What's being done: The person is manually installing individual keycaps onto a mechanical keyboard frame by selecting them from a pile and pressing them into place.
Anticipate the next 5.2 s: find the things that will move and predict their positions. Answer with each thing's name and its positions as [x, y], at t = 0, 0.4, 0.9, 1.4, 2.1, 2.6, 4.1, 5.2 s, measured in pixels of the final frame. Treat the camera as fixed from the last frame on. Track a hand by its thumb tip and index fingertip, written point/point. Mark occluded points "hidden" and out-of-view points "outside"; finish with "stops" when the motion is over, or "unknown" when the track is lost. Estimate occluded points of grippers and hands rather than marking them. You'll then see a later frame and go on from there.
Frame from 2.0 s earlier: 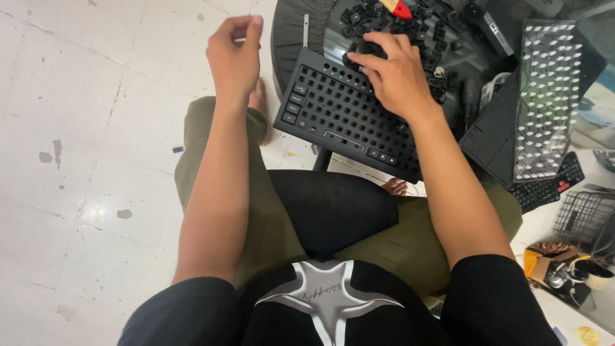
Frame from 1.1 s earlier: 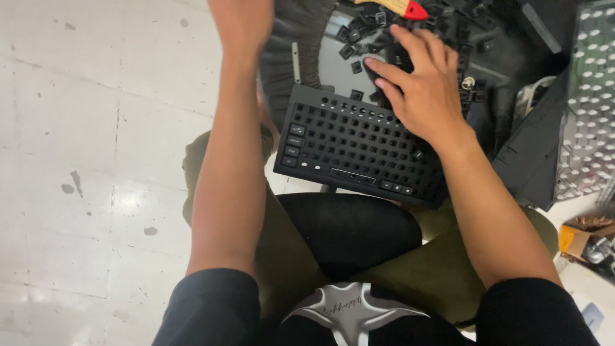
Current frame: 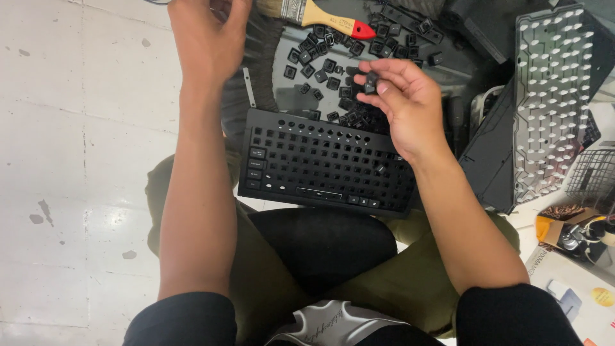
black keycap with white lettering: hidden hidden hidden hidden [320, 18] [315, 23] [401, 158] [401, 158]
left hand: outside/[232, 6] [312, 62]/[301, 40] [315, 42]/[305, 18] [332, 45]/[322, 24] [310, 9]/[324, 25] [306, 20]/[317, 18] [321, 73]/[306, 32] [334, 72]/[338, 58]
right hand: [377, 85]/[370, 67] [381, 92]/[371, 68] [363, 87]/[369, 74] [373, 80]/[382, 67] [373, 76]/[379, 63] [366, 74]/[364, 59] [366, 112]/[379, 71] [377, 81]/[377, 69]

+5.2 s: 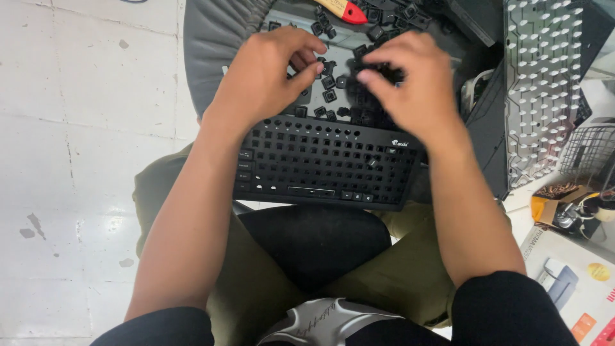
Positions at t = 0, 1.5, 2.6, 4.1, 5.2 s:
black keycap: hidden [413, 226] [383, 206] [394, 206] [389, 210]
left hand: [317, 66]/[320, 50] [373, 107]/[372, 97] [379, 188]/[387, 160] [375, 182]/[388, 138] [364, 205]/[363, 200]
right hand: [362, 72]/[362, 60] [404, 224]/[413, 218] [380, 207]/[381, 201] [396, 207]/[391, 201] [385, 212]/[387, 205]

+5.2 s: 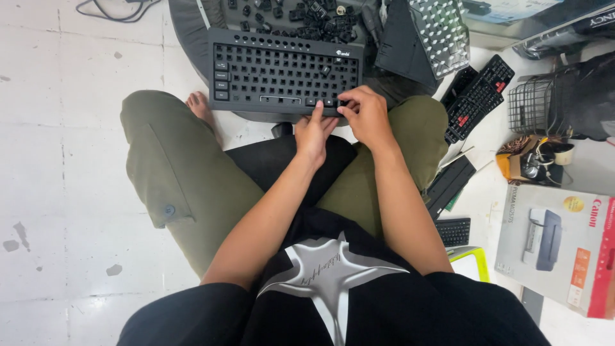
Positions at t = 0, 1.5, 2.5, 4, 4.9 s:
black keycap: [342, 103] [336, 104] hidden [339, 100] [360, 92]
left hand: [320, 99]/[322, 108] [337, 106]/[331, 108] [333, 109]/[323, 110] [319, 103]/[322, 107] [320, 107]/[321, 111]
right hand: [340, 107]/[339, 96] [335, 126]/[335, 106] [363, 106]/[360, 94] [333, 111]/[338, 100] [354, 91]/[364, 86]

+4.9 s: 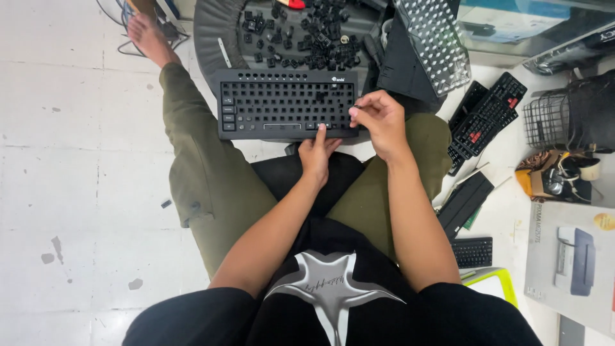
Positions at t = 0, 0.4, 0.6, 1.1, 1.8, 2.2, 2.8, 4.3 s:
black keycap: [357, 109] [361, 103] [363, 104] [354, 113] [346, 113] [346, 114] [344, 105] [345, 121]
right hand: [351, 109]/[359, 103] [359, 113]/[365, 98] [362, 114]/[368, 96] [352, 118]/[356, 107] [345, 119]/[347, 109] [345, 119]/[345, 109] [342, 112]/[347, 99] [342, 122]/[342, 114]

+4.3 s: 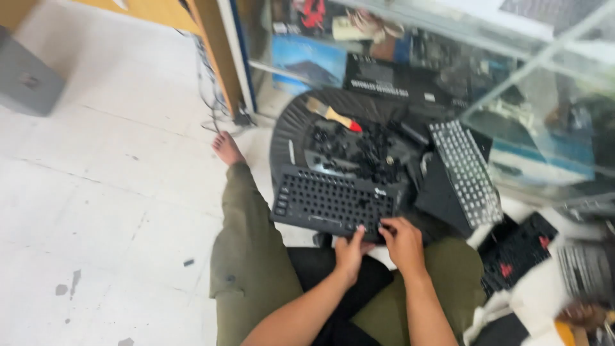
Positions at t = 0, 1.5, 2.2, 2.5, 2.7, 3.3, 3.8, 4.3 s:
black keyboard frame: [336, 205] [333, 198] [324, 201] [325, 199] [328, 200] [336, 204] [336, 205] [337, 198]
black keycap: [382, 226] [374, 190] hidden hidden hidden hidden hidden hidden
black keycap: hidden hidden hidden [319, 131] [337, 129] [408, 212] [401, 202] [400, 206]
right hand: [380, 226]/[381, 219] [373, 194]/[374, 191] [313, 134]/[311, 122] [319, 135]/[317, 128] [334, 137]/[334, 128] [409, 215]/[413, 205] [405, 204]/[404, 196] [407, 216]/[414, 201]

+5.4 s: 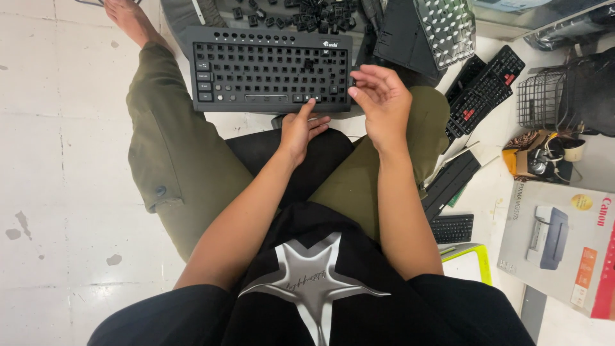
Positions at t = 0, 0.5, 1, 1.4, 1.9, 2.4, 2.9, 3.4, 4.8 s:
black keycap: [353, 83] [329, 100] [327, 99] [325, 98] [323, 99] [324, 97] hidden hidden hidden
right hand: [347, 91]/[360, 68] [330, 106]/[332, 85] [329, 104]/[332, 86] [328, 105]/[328, 90] [330, 103]/[326, 91] [356, 60]/[355, 54] outside outside [348, 1]/outside

